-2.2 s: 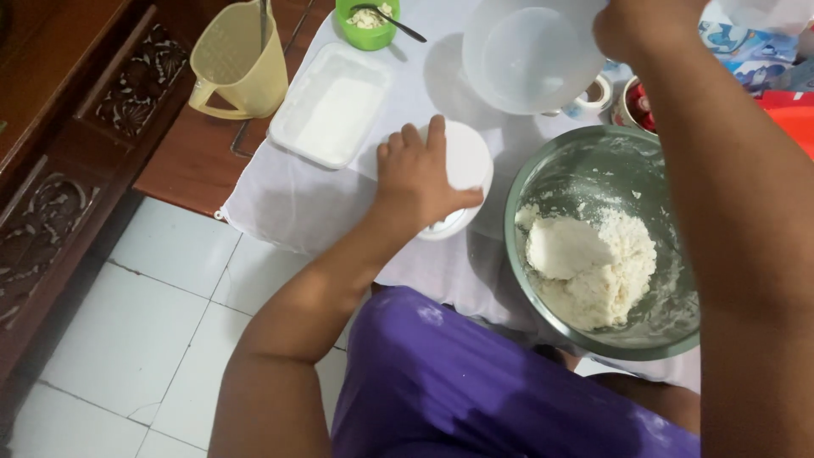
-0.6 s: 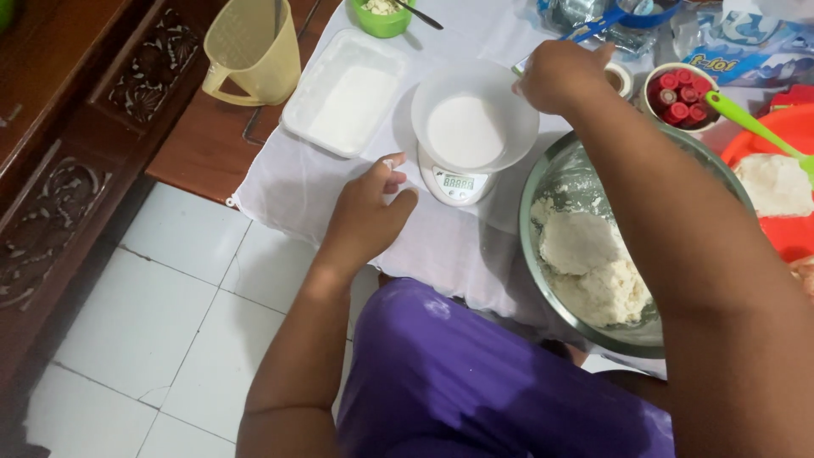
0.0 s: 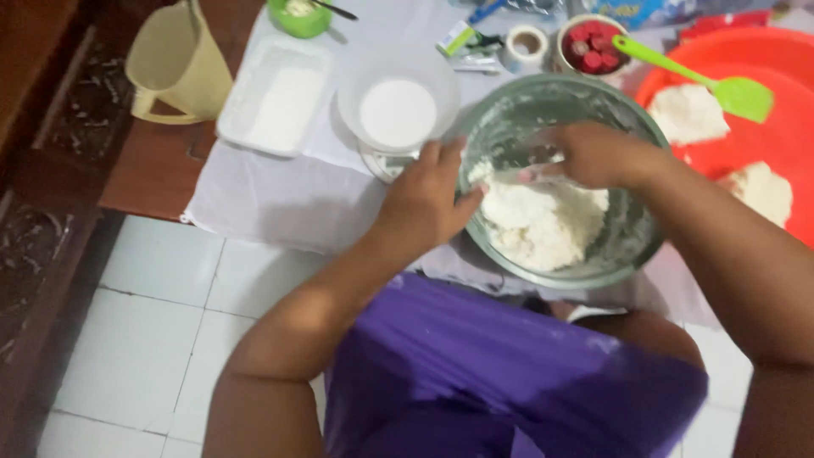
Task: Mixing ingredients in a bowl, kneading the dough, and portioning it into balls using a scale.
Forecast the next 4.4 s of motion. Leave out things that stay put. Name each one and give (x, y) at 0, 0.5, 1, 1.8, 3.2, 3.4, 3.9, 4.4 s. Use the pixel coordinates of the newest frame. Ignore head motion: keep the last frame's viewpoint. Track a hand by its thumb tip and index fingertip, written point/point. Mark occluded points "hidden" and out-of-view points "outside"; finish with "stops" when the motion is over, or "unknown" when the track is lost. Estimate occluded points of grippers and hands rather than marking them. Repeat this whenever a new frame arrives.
large green mixing bowl: (565, 181) (555, 180) (566, 192) (549, 184) (549, 188) (554, 188) (554, 191) (552, 198)
large white dough lump: (519, 204) (504, 216) (502, 225) (500, 230) (502, 194) (510, 161) (501, 220) (493, 232)
crumbly flour dough mixture: (553, 232) (553, 232) (553, 232) (553, 232) (525, 227) (525, 228) (535, 238) (545, 229)
left hand: (478, 194)/(459, 138) (459, 149)/(448, 135) (466, 165)/(458, 154) (455, 159)/(448, 147) stops
right hand: (527, 174)/(534, 154) (480, 212)/(483, 184) (467, 210)/(476, 207) (470, 234)/(471, 222) (497, 164)/(497, 177) (500, 128)/(512, 144) (494, 197)/(483, 197) (462, 209)/(459, 204)

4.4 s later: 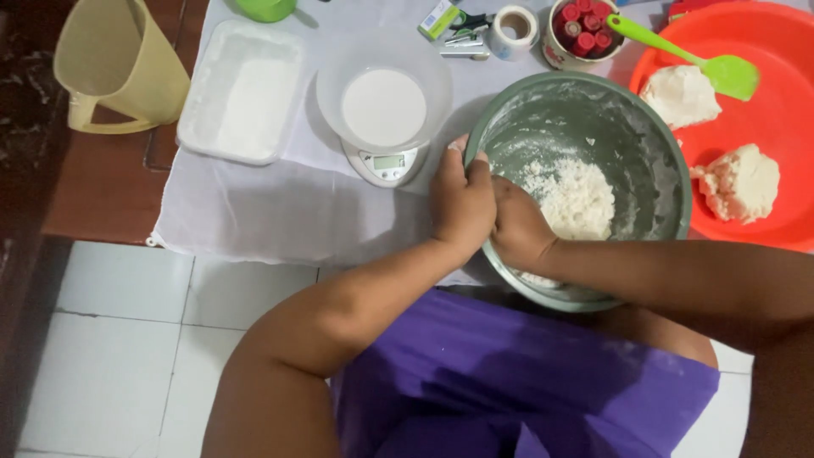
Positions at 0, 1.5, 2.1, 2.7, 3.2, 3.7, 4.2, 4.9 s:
large green mixing bowl: (576, 191) (584, 186) (584, 186) (584, 186) (565, 175) (566, 189) (565, 182) (561, 183)
large white dough lump: (511, 229) (513, 205) (517, 205) (523, 233) (507, 229) (510, 231) (503, 231) (517, 237)
crumbly flour dough mixture: (568, 210) (568, 210) (568, 210) (568, 210) (568, 210) (568, 210) (568, 210) (550, 199)
left hand: (479, 156)/(473, 137) (676, 287)/(703, 297) (674, 316)/(665, 306) (486, 178)/(452, 139) (473, 165)/(466, 152) (472, 153)/(462, 139) (471, 144)/(468, 138) (466, 144)/(460, 136)
right hand: (479, 208)/(473, 201) (486, 188)/(487, 188) (482, 191)/(479, 180) (489, 214)/(486, 205) (486, 240)/(483, 224) (497, 213)/(500, 195) (478, 221)/(474, 209) (511, 241)/(491, 224)

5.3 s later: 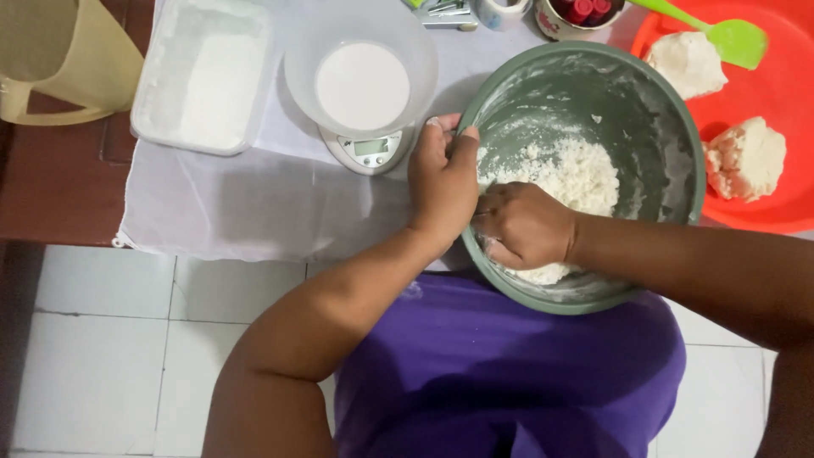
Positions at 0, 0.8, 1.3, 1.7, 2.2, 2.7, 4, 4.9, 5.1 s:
large white dough lump: (511, 232) (506, 220) (500, 221) (519, 217) (513, 232) (514, 218) (523, 238) (563, 163) (511, 166)
crumbly flour dough mixture: (567, 188) (567, 188) (567, 188) (567, 188) (567, 188) (567, 188) (563, 202) (556, 230) (576, 226)
right hand: (485, 252)/(481, 232) (481, 200)/(477, 202) (466, 216)/(486, 213) (500, 209)/(506, 194) (485, 242)/(498, 228) (502, 200)/(503, 187) (494, 242)/(501, 234) (544, 132)/(551, 146) (483, 140)/(493, 151)

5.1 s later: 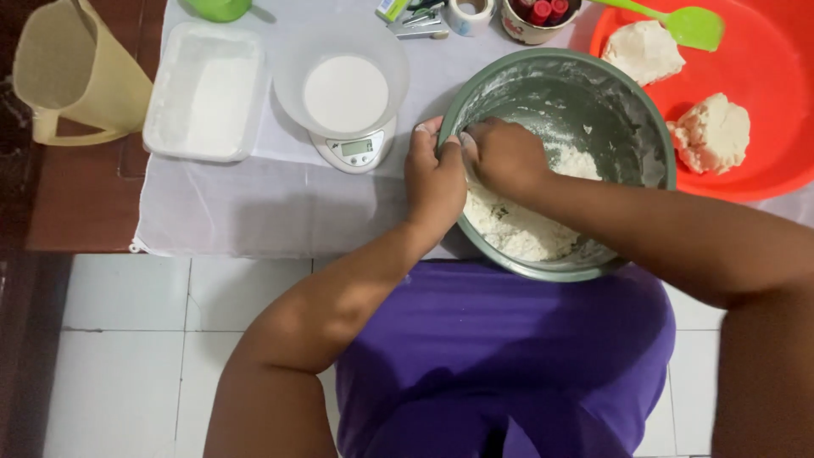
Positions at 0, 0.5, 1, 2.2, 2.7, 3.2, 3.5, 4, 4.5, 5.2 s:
large green mixing bowl: (556, 164) (559, 159) (565, 175) (554, 162) (552, 163) (555, 166) (545, 175) (539, 169) (547, 170) (553, 171)
large white dough lump: (490, 168) (497, 197) (499, 202) (493, 201) (487, 203) (488, 198) (498, 203) (490, 220) (489, 200) (489, 204)
right hand: (461, 145)/(472, 156) (478, 178)/(465, 157) (460, 182)/(454, 180) (456, 204)/(476, 199) (469, 171)/(460, 175) (455, 171)/(452, 176) (470, 178)/(476, 178) (462, 222)/(475, 215) (476, 181)/(477, 177) (452, 182)/(455, 184)

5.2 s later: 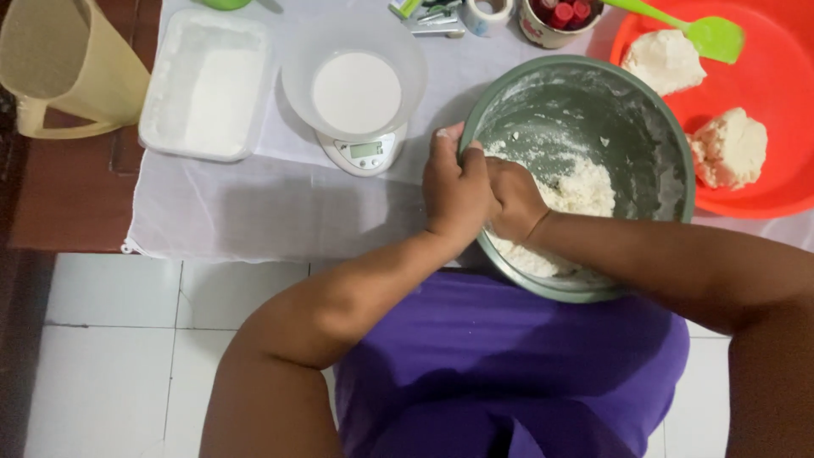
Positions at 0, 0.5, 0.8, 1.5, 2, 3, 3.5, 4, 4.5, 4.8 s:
large green mixing bowl: (576, 178) (564, 170) (560, 171) (573, 177) (585, 173) (591, 183) (585, 180) (578, 185) (583, 177) (580, 176)
large white dough lump: (506, 210) (510, 230) (507, 225) (499, 197) (566, 167) (364, 51) (352, 73) stops
right hand: (467, 185)/(470, 187) (487, 239)/(489, 230) (476, 235)/(482, 218) (499, 214)/(493, 169) (583, 189)/(583, 143) (358, 47)/(371, 15) (348, 69)/(357, 48) (488, 83)/(484, 49) (580, 174)/(584, 151) (562, 161)/(566, 124)

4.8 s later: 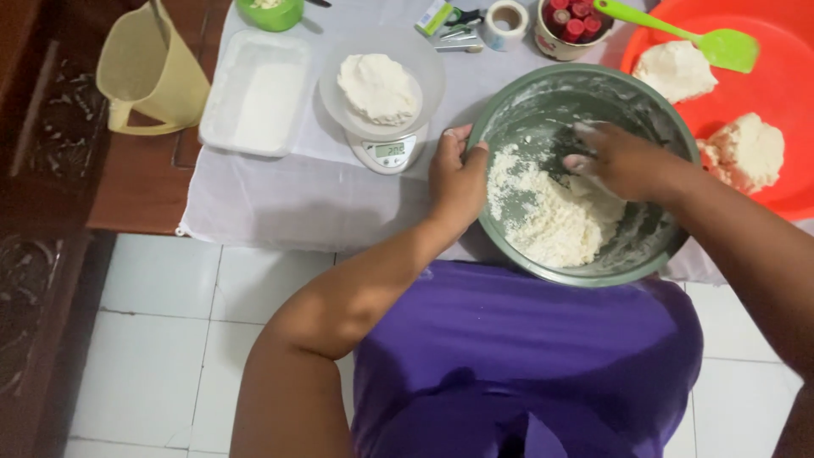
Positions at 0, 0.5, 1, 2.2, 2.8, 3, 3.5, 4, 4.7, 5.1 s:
small white dough piece: hidden hidden hidden (544, 197) (579, 156) (588, 138) (568, 144) (574, 137) (585, 119) (574, 128)
right hand: (572, 164)/(577, 131) (548, 208)/(556, 212) (542, 221)/(547, 208) (525, 205)/(550, 202) (562, 163)/(573, 161) (564, 163)/(574, 139) (547, 143)/(562, 157) (569, 141)/(560, 122) (566, 135)/(562, 121) (545, 135)/(557, 140)

